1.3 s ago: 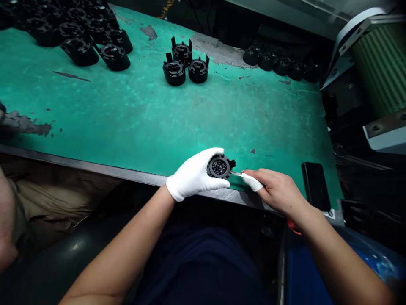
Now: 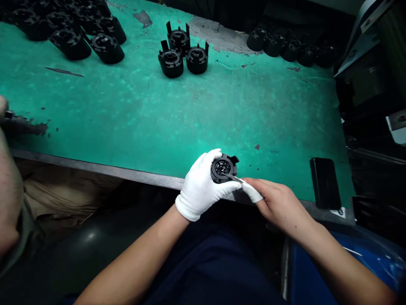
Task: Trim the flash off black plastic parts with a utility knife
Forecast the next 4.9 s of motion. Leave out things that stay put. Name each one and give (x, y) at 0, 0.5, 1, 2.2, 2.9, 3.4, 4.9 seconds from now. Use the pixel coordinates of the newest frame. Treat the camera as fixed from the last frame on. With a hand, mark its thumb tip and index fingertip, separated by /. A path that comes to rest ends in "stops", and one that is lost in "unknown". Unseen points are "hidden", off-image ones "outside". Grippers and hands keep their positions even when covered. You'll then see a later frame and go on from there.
slim utility knife: (240, 180) (237, 179) (238, 183) (237, 170) (239, 169) (235, 167) (237, 179)
left hand: (242, 187)/(222, 152) (243, 187)/(223, 153) (235, 183)/(224, 145) (230, 180)/(218, 151) (232, 179)/(217, 152) (233, 177)/(219, 155) (233, 183)/(226, 148)
right hand: (253, 193)/(239, 183) (251, 191)/(238, 180) (259, 190)/(242, 183) (249, 179)/(240, 169) (249, 179)/(241, 169) (245, 175)/(237, 165) (255, 189)/(237, 179)

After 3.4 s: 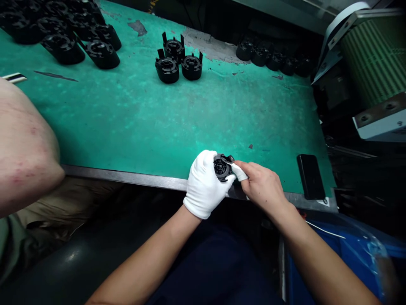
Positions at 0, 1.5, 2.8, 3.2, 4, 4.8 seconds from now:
slim utility knife: (232, 165) (234, 177) (226, 196) (220, 205) (260, 179) (226, 162)
black round plastic part with prongs: (221, 167) (221, 166) (216, 166) (215, 168) (201, 163) (202, 158)
left hand: (231, 174)/(217, 154) (231, 180)/(223, 148) (228, 177)/(211, 151) (231, 183)/(206, 157) (193, 169)/(189, 136) (217, 169)/(196, 139)
right hand: (241, 172)/(234, 164) (252, 185)/(234, 176) (227, 209)/(218, 201) (218, 206)/(214, 211) (259, 183)/(251, 173) (238, 164)/(228, 157)

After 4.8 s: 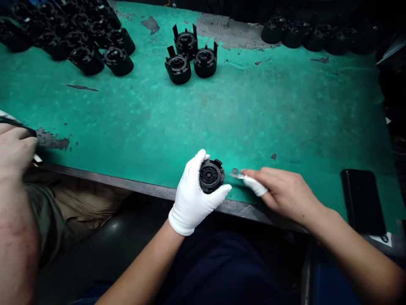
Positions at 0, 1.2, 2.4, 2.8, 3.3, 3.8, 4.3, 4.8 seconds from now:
slim utility knife: (241, 176) hidden (252, 227) (244, 224) (233, 220) (227, 216) (228, 217) (226, 213)
black round plastic part with prongs: (211, 175) (234, 213) (232, 211) (250, 240) (222, 220) (218, 216) (218, 216) (214, 214)
left hand: (229, 188)/(205, 153) (242, 217)/(239, 203) (242, 218)/(236, 201) outside/(235, 208) (224, 221)/(227, 203) (222, 219)/(231, 206) (221, 219)/(230, 207) (222, 218)/(229, 217)

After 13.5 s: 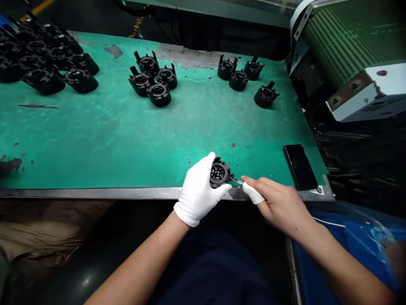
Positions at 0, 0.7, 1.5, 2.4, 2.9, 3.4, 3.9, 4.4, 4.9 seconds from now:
slim utility knife: (240, 182) (245, 178) (240, 175) (218, 171) (246, 141) (208, 136) (236, 177) (225, 182) (224, 182)
black round plastic part with prongs: (219, 174) (210, 175) (211, 174) (189, 167) (191, 168) (202, 174) (208, 172) (210, 177) (211, 175)
left hand: (230, 186)/(215, 154) (209, 186)/(202, 146) (224, 192)/(211, 154) (195, 182)/(178, 141) (199, 182)/(188, 147) (210, 206)/(195, 181) (225, 190)/(209, 164) (230, 191)/(209, 159) (230, 191)/(213, 157)
right hand: (252, 192)/(240, 179) (258, 190)/(243, 178) (255, 184)/(244, 173) (234, 179)/(221, 169) (253, 151)/(244, 142) (208, 143)/(204, 134) (249, 193)/(237, 177) (245, 195)/(230, 179) (244, 198)/(230, 182)

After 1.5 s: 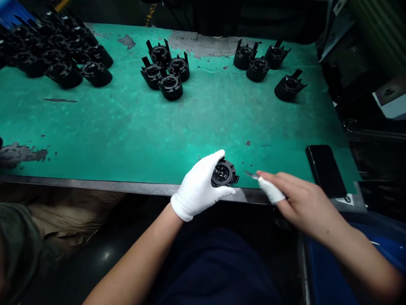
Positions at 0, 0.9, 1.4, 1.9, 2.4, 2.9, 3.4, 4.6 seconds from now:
slim utility knife: (254, 176) (231, 170) (263, 138) (221, 132) (250, 178) (237, 182) (236, 182) (238, 174)
black round plastic part with prongs: (223, 174) (201, 165) (202, 165) (214, 173) (220, 171) (223, 176) stops
left hand: (236, 193)/(224, 152) (206, 181)/(190, 136) (210, 180)/(199, 143) (221, 207)/(206, 180) (238, 192)/(222, 162) (243, 193)/(221, 157) (243, 194)/(227, 155) (242, 192)/(229, 157)
right hand: (272, 187)/(259, 174) (249, 180)/(234, 168) (271, 151)/(261, 139) (221, 140)/(217, 129) (265, 197)/(251, 178) (259, 198)/(243, 179) (258, 201)/(243, 182) (256, 184)/(245, 173)

